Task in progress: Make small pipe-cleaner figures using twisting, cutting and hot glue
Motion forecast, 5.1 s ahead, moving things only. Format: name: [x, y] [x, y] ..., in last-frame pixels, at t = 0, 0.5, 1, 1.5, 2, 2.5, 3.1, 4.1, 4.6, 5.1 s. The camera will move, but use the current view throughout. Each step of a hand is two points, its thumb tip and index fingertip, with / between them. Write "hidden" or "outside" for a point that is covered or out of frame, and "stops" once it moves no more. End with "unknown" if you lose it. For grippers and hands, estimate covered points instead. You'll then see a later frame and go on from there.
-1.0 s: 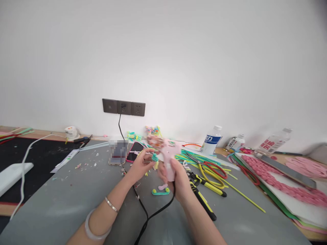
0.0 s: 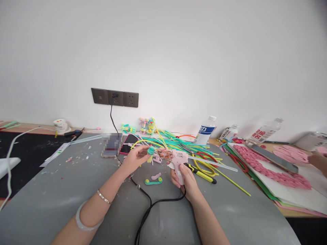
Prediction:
pink hot glue gun: [176, 160] [176, 161] [177, 161] [176, 160] [177, 160] [177, 160] [177, 160] [179, 161] [184, 158] [85, 152]
left hand: [151, 156]/[151, 149] [152, 155]/[153, 149] [151, 155]/[154, 148] [151, 155]/[154, 148] [151, 154]/[153, 147] [151, 154]/[153, 147] [151, 154]/[153, 148] [152, 155]/[154, 148] [151, 153]/[145, 152] [151, 154]/[148, 153]
right hand: [180, 163]/[171, 169] [180, 164]/[171, 169] [179, 164]/[171, 170] [178, 165]/[171, 170] [178, 165]/[170, 169] [178, 165]/[170, 169] [178, 165]/[171, 170] [180, 166]/[172, 171] [186, 163]/[182, 172] [91, 164]/[100, 139]

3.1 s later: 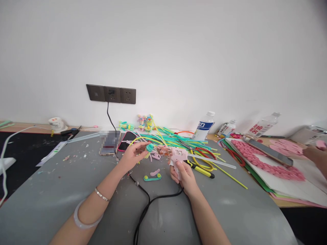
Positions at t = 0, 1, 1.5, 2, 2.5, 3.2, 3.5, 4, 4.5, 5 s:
pink hot glue gun: [176, 157] [177, 157] [182, 154] [81, 151] [77, 172] [81, 173] stops
black and yellow pliers: [196, 169] [196, 169] [196, 169] [196, 169] [196, 169] [188, 168] [189, 168] [186, 160] [174, 163] [174, 164]
left hand: [149, 151]/[151, 144] [150, 152]/[152, 144] [149, 150]/[143, 149] [149, 151]/[146, 150] [149, 152]/[148, 146] [148, 151]/[141, 152] [149, 154]/[140, 151] [150, 157]/[142, 156] stops
right hand: [177, 161]/[169, 166] [178, 162]/[170, 167] [184, 159]/[180, 168] [88, 163]/[97, 137] [79, 189]/[83, 158] [188, 181]/[191, 183] [193, 179]/[194, 180] [188, 171]/[186, 170] [178, 173]/[175, 172] [177, 173]/[174, 172]

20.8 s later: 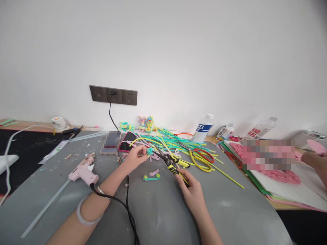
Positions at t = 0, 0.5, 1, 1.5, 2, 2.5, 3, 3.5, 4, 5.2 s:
black and yellow pliers: [173, 165] [174, 165] [175, 164] [177, 164] [175, 164] [176, 164] [195, 163] [214, 169] [190, 164] [187, 167]
left hand: [149, 157]/[142, 155] [149, 156]/[143, 155] [150, 155]/[143, 155] [151, 155]/[146, 151] [152, 156]/[147, 151] [152, 156]/[147, 150] [151, 153]/[148, 148] [151, 156]/[147, 147] [152, 155]/[149, 148] [149, 147]/[144, 145]
right hand: [176, 174]/[175, 173] [177, 175]/[176, 173] [178, 174]/[177, 173] [180, 174]/[180, 172] [178, 175]/[177, 173] [179, 175]/[178, 174] [198, 173]/[196, 172] [214, 178]/[214, 176] [192, 173]/[193, 172] [195, 173]/[194, 174]

